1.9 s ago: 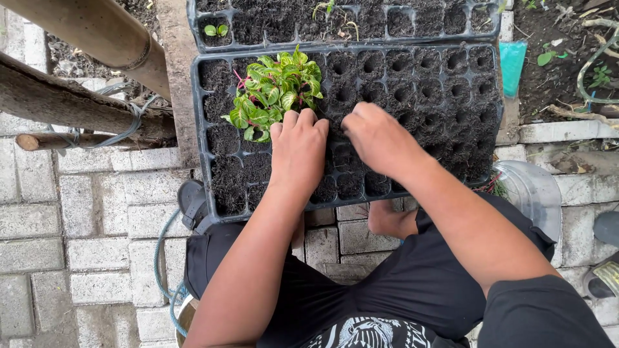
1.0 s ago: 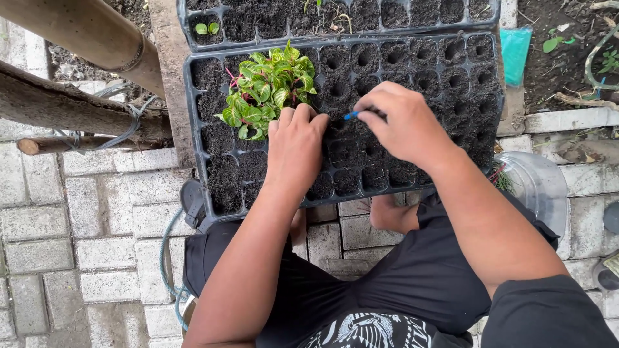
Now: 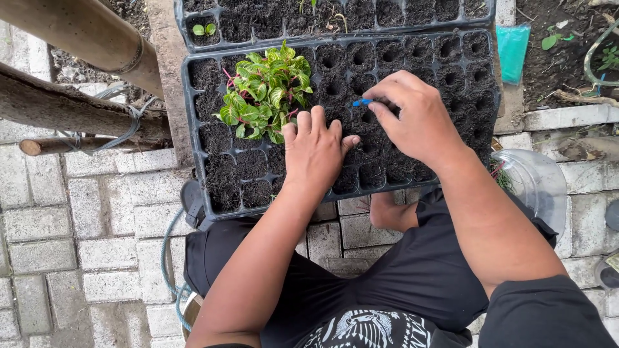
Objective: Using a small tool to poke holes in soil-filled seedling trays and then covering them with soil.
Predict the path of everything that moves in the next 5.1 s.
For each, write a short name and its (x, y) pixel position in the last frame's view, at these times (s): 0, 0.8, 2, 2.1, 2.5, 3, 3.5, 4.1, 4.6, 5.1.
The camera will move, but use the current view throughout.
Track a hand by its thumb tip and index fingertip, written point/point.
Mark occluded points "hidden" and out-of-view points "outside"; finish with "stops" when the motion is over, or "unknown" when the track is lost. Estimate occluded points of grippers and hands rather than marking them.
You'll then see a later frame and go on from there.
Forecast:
small blue-tipped poking tool: (361, 103) (339, 150) hidden hidden hidden (338, 148) (338, 152) (346, 142) (347, 143) (344, 148)
left hand: (357, 139)/(329, 139) (324, 115)/(311, 116) (321, 121)/(309, 126) (322, 123)/(310, 125) (321, 129)/(310, 127) (324, 149)/(315, 138) (324, 152)/(318, 140) (340, 172)/(328, 160) (351, 173)/(328, 158) (347, 175)/(329, 162)
right hand: (376, 104)/(370, 99) (347, 151)/(344, 147) (339, 153)/(338, 149) (339, 156)/(339, 153) (340, 152)/(339, 149) (346, 151)/(344, 148) (347, 154)/(343, 152) (357, 144)/(354, 139) (358, 147)/(355, 141) (354, 151)/(351, 147)

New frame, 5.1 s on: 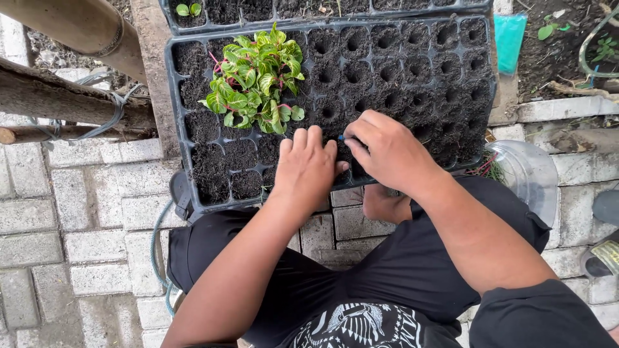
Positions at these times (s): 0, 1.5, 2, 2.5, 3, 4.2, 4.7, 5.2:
left hand: (345, 166)/(326, 153) (337, 160)/(326, 147) (314, 146)/(310, 146) (319, 146)/(308, 141) (317, 143)/(309, 138) (307, 146)/(319, 134) (305, 149)/(318, 137) (317, 150)/(321, 142)
right hand: (353, 141)/(350, 137) (350, 137)/(348, 135) (338, 146)/(335, 141) (337, 136)/(334, 134) (339, 136)/(339, 137) (339, 139)/(344, 140) (330, 143)/(337, 149) (353, 136)/(351, 135)

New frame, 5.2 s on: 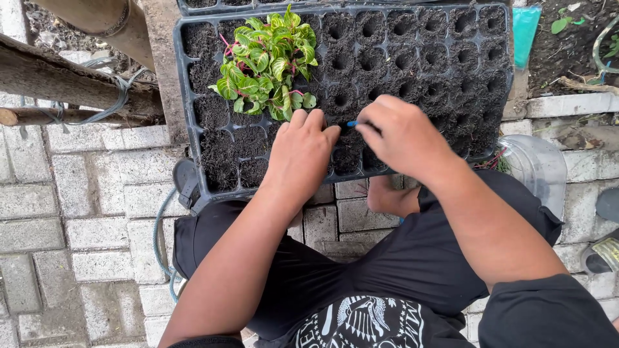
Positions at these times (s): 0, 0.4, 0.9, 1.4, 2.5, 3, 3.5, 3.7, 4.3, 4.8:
small blue-tipped poking tool: (352, 124) (366, 114) (371, 112) (365, 142) (334, 104) (295, 71) (327, 100) (334, 105) (388, 126) (376, 123)
left hand: (329, 141)/(332, 133) (363, 153)/(337, 142) (361, 150)/(336, 142) (329, 115)/(320, 112) (336, 116)/(337, 94) (298, 87)/(291, 67) (325, 113)/(328, 95) (336, 117)/(337, 97) (392, 134)/(392, 117) (379, 133)/(382, 115)
right hand: (367, 127)/(365, 125) (380, 117)/(377, 112) (384, 114)/(381, 110) (373, 146)/(372, 139) (348, 108)/(347, 98) (322, 135)/(316, 124) (547, 153)/(545, 140) (479, 174)/(471, 168) (395, 149)/(396, 150) (420, 166)/(415, 167)

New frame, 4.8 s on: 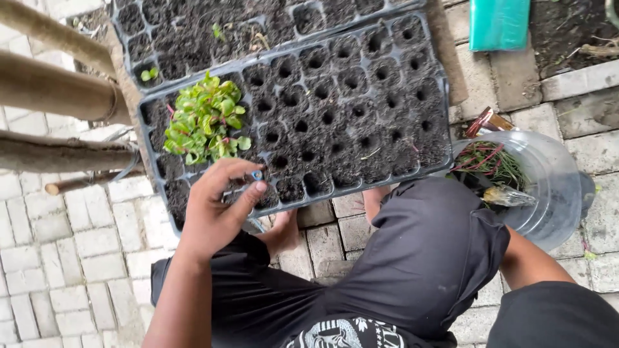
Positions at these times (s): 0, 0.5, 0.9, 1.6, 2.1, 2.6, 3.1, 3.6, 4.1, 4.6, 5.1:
small blue-tipped poking tool: (256, 175) (216, 151) (194, 155) (196, 150) (223, 166) (258, 190) (261, 195) (261, 200) (236, 194) (192, 158) (192, 164)
handful of dark soil: hidden hidden (496, 132) (370, 143) (275, 152) (324, 146) (319, 134) (334, 129) (557, 180) hidden hidden
left hand: (263, 183)/(261, 167) (222, 163)/(216, 148) (201, 167)/(193, 153) (203, 162)/(194, 149) (223, 178)/(221, 166) (252, 197)/(251, 191) (255, 200)/(253, 190) (253, 208)/(254, 195) (237, 205)/(235, 191) (204, 171)/(195, 161) (198, 174)/(187, 163)
right hand: (423, 181)/(420, 182) (496, 208)/(487, 204) (503, 120)/(490, 117) (255, 178)/(252, 166) (267, 159)/(268, 148) (322, 152)/(317, 145) (315, 146)/(313, 134) (328, 140)/(322, 127) (549, 187)/(546, 168) (468, 129)/(477, 99) (248, 204)/(238, 170)

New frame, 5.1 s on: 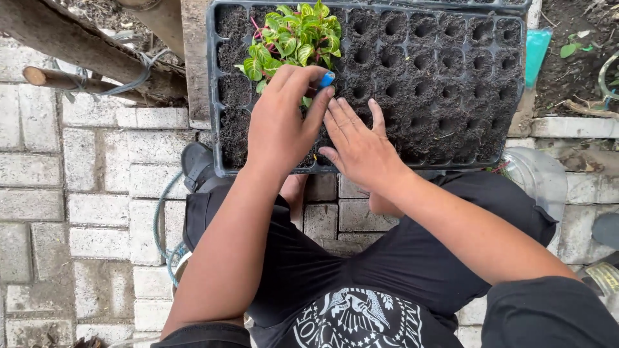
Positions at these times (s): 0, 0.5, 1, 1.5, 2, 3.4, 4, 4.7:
small blue-tipped poking tool: (327, 79) (330, 78) (334, 82) (329, 83) (332, 85) (331, 87) (346, 83) (321, 74)
left hand: (326, 93)/(322, 76) (330, 90)/(328, 73) (333, 93)/(333, 78) (328, 94)/(328, 79) (332, 95)/(331, 84) (331, 98)/(330, 85) (345, 96)/(347, 77) (323, 86)/(321, 70)
right hand: (323, 149)/(326, 110) (317, 177)/(321, 132) (314, 173)/(322, 124) (319, 165)/(323, 119) (350, 139)/(349, 122) (332, 163)/(335, 127) (331, 142)/(336, 112) (321, 147)/(319, 113)

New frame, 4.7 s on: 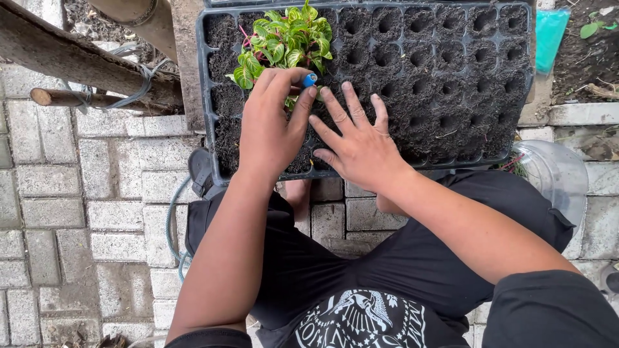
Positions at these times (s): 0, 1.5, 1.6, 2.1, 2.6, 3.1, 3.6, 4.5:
small blue-tipped poking tool: (309, 80) (317, 85) (317, 84) (317, 85) (321, 89) (320, 92) (331, 120) hidden
left hand: (311, 93)/(308, 77) (318, 94)/(318, 80) (318, 93)/(318, 80) (319, 94)/(317, 81) (320, 99)/(320, 87) (318, 103)/(319, 91) (330, 127)/(326, 118) (312, 132)/(312, 123)
right hand: (317, 151)/(314, 117) (319, 152)/(323, 120) (316, 155)/(321, 122) (328, 174)/(327, 148) (327, 171)/(324, 127) (326, 172)/(322, 130) (335, 125)/(330, 114) (329, 130)/(325, 124)

